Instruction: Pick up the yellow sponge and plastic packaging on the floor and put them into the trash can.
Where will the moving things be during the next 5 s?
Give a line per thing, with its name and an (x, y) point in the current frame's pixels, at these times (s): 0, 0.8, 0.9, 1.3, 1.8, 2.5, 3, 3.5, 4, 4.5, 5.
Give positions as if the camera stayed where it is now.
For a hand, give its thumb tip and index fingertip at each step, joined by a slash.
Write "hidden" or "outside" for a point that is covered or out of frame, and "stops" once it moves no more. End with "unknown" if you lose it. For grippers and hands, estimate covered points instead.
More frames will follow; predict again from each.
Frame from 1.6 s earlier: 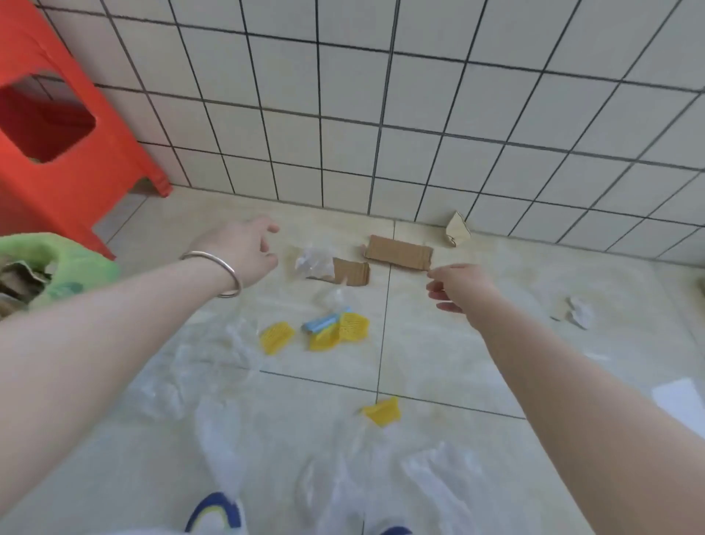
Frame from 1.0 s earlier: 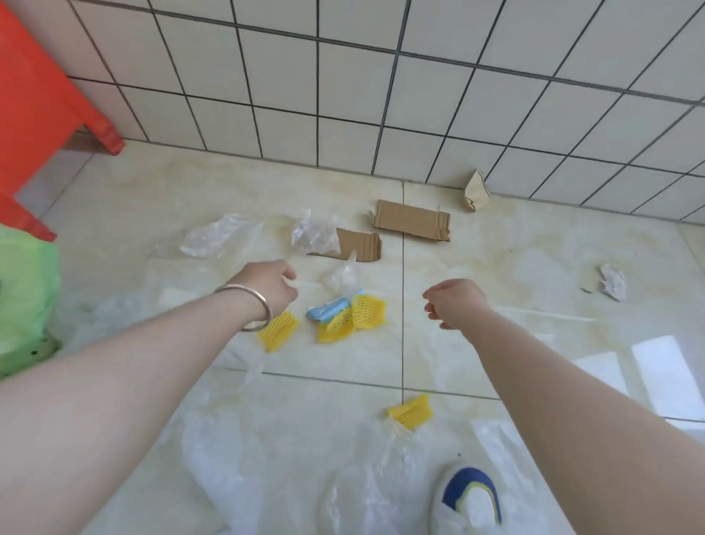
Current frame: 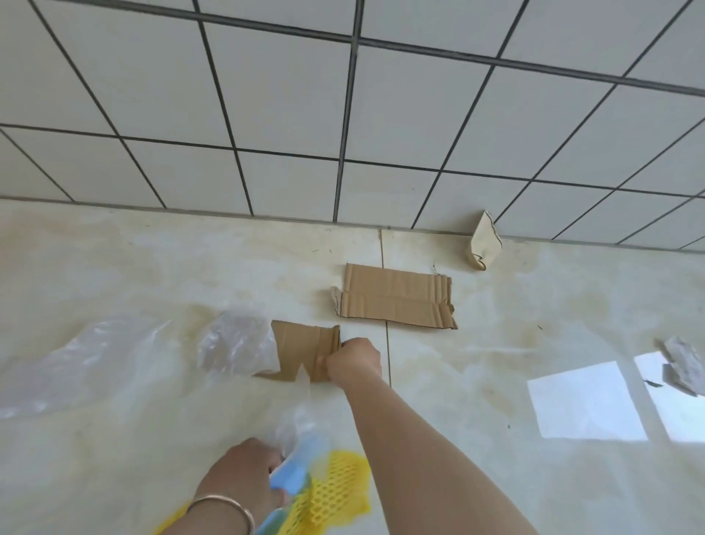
blue paper card: (295, 469) (324, 424) (410, 386) (563, 325) (477, 282) (412, 272) (381, 286) (380, 276) hidden hidden hidden
torn brown cardboard piece: (302, 351) (457, 332) (501, 337) (590, 339) (477, 290) (402, 279) (373, 295) (372, 285) outside hidden hidden
rectangular brown cardboard piece: (397, 297) (397, 297) (397, 297) (397, 297) (397, 297) (397, 297) (397, 297) (431, 297) outside hidden hidden
crumpled white paper: (683, 365) (683, 365) (683, 365) (683, 365) (686, 352) (550, 262) (468, 253) (471, 260) (72, 224) hidden hidden
flattened brown paper cup: (484, 242) (484, 242) (484, 242) (484, 242) (484, 242) (484, 242) (461, 246) (446, 252) outside hidden hidden
left hand: (297, 486)/(276, 483) (310, 384)/(288, 409) (400, 381)/(392, 396) (527, 320)/(505, 328) (460, 289)/(445, 296) (390, 283)/(378, 284) (367, 293)/(351, 310) (359, 288)/(357, 298) outside unknown
right hand: (332, 362)/(333, 361) (547, 359)/(556, 361) (572, 372)/(574, 361) (632, 321)/(629, 320) outside/(704, 370) (549, 259)/(565, 273) (467, 250)/(470, 246) (459, 255)/(465, 265) outside unknown

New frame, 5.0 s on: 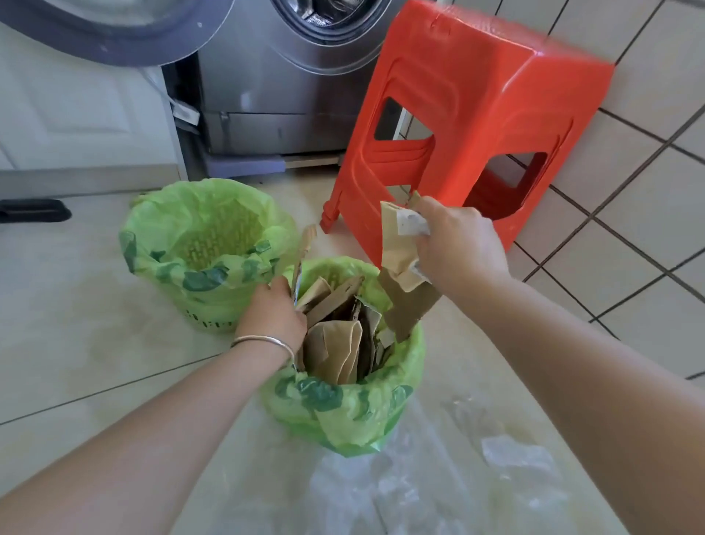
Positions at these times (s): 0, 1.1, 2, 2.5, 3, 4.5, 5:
blue paper card: (297, 289) (337, 289) stops
torn brown cardboard piece: (303, 263) (339, 266) stops
rectangular brown cardboard piece: (410, 292) (403, 305) (414, 267) stops
crumpled white paper: (412, 234) hidden (392, 316) (392, 316) (392, 316) hidden hidden
flattened brown paper cup: (399, 245) (350, 334) (388, 298) stops
green-bagged bin of cardboard: (344, 359) (347, 376) (369, 322) stops
translucent white plastic bag: (358, 491) (358, 491) (358, 491) (358, 491) outside outside (388, 441)
left hand: (294, 310)/(283, 295) (298, 356)/(282, 324) (352, 315)/(326, 290) outside/(368, 478) (316, 532)/(333, 529) (499, 531)/outside (355, 423)/(357, 424)
right hand: (443, 234)/(421, 205) (374, 366)/(368, 357) (433, 343)/(443, 320) outside/(443, 525) outside outside (544, 492)/(565, 521)

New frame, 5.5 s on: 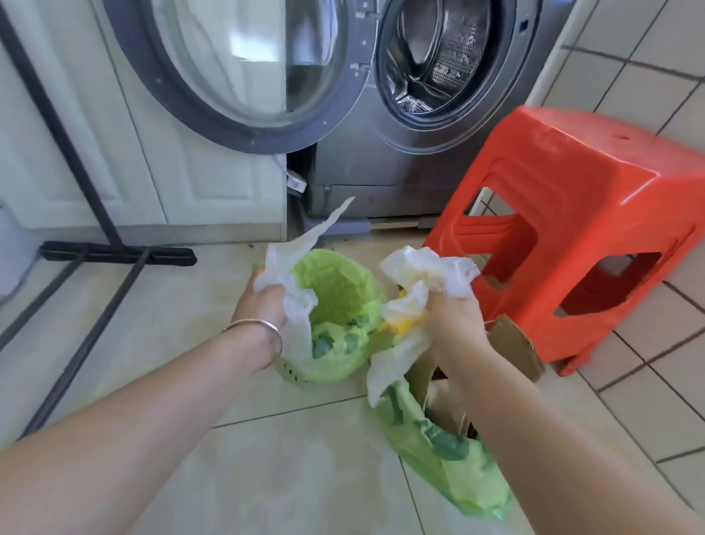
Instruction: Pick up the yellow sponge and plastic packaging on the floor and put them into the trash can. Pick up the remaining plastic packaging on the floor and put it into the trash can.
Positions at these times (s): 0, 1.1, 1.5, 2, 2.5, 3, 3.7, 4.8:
translucent white plastic bag: (289, 281) (313, 292) (311, 324) hidden hidden hidden hidden hidden
pair of yellow foam nets: (401, 318) (356, 309) (345, 307) hidden hidden hidden hidden hidden
left hand: (299, 282)/(298, 274) (317, 322)/(320, 314) (319, 283)/(318, 286) outside/(572, 529) outside outside outside outside
right hand: (432, 288)/(423, 284) (327, 305)/(328, 302) (387, 294)/(370, 283) outside unknown

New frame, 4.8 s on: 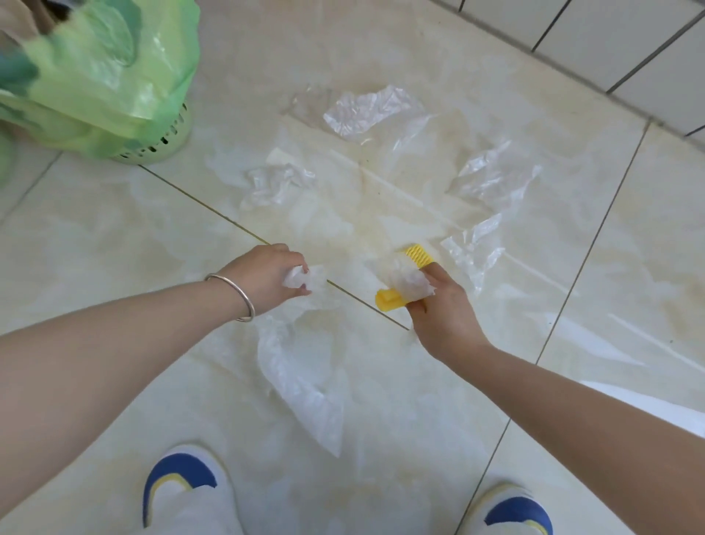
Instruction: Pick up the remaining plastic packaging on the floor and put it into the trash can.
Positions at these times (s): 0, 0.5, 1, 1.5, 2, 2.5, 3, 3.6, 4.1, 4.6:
narrow yellow foam net: (391, 298) (279, 417) (267, 416) (313, 318) (270, 326) (261, 282) (96, 148) outside outside hidden
thin clear plastic bag: (303, 282) (239, 315) (224, 310) (222, 295) (207, 277) (211, 272) (51, 94) outside outside outside
whitish plastic wrapper: (403, 276) (266, 394) (260, 400) (329, 311) (275, 306) (270, 263) (39, 93) outside outside hidden
long translucent plastic film: (303, 381) (303, 381) (265, 371) (283, 346) (267, 283) (283, 241) (216, 278) stops
left hand: (311, 287)/(302, 280) (258, 347)/(247, 336) (237, 354)/(229, 338) (239, 300)/(221, 276) (220, 278)/(198, 259) (233, 272)/(216, 263) (37, 91)/(115, 106) outside outside outside
right hand: (414, 288)/(401, 289) (290, 438)/(293, 412) (298, 467)/(285, 404) (336, 328)/(321, 307) (267, 331)/(271, 273) (265, 284)/(282, 280) (134, 175)/(110, 168) outside outside outside

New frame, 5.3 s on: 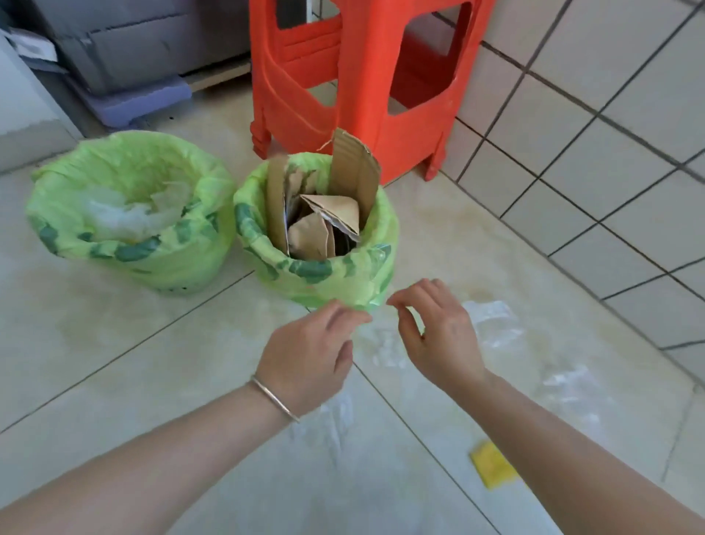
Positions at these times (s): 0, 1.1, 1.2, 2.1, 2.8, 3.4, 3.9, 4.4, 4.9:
long translucent plastic film: (328, 425) (447, 408) (435, 390) (439, 388) (186, 186) hidden hidden hidden hidden
square yellow foam net: (493, 464) (479, 460) (474, 464) (499, 433) (217, 189) (164, 203) (129, 212) (190, 204) hidden
small clear plastic scrap: (386, 347) (386, 347) (402, 349) (420, 379) (193, 181) hidden hidden hidden hidden
triangular clear plastic wrapper: (559, 464) (559, 464) (559, 464) (505, 426) hidden hidden hidden hidden hidden
left hand: (351, 343)/(373, 318) (454, 415)/(448, 388) (445, 385)/(437, 371) (442, 380)/(436, 370) (165, 159)/(179, 170) (147, 232)/(153, 223) (144, 245)/(141, 220) (424, 240)/(427, 232) (490, 334)/(476, 291)
right hand: (406, 304)/(394, 302) (469, 495)/(484, 464) (468, 498)/(478, 472) (503, 434)/(512, 409) (229, 186)/(221, 169) (163, 213)/(170, 202) (136, 225)/(145, 187) (424, 256)/(427, 268) (553, 388)/(586, 370)

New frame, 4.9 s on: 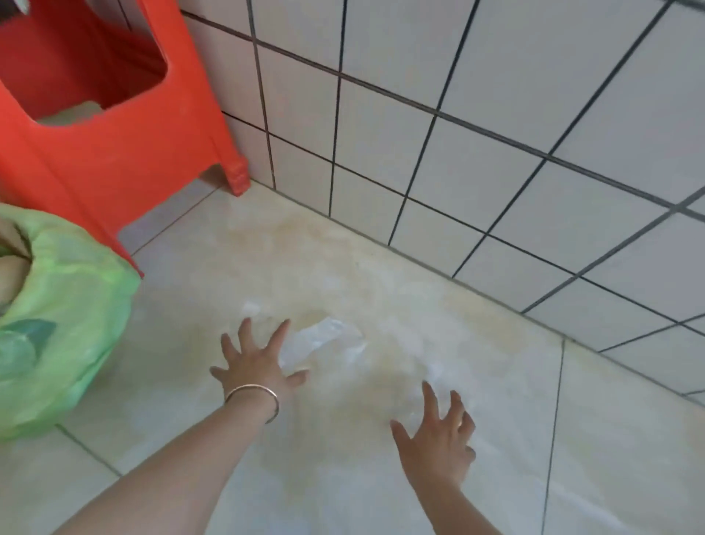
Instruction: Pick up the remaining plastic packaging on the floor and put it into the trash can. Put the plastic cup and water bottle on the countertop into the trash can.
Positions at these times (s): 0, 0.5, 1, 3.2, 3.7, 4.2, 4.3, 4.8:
long clear plastic wrapper: (319, 340) (325, 343) (255, 362) outside hidden hidden hidden hidden
crumpled clear plastic wrapper: (424, 386) (413, 408) (294, 341) outside hidden hidden hidden hidden
left hand: (308, 368)/(284, 318) (307, 356)/(297, 355) (254, 370)/(256, 361) outside unknown
right hand: (394, 412)/(428, 374) (405, 439)/(396, 419) (290, 364)/(270, 355) outside unknown

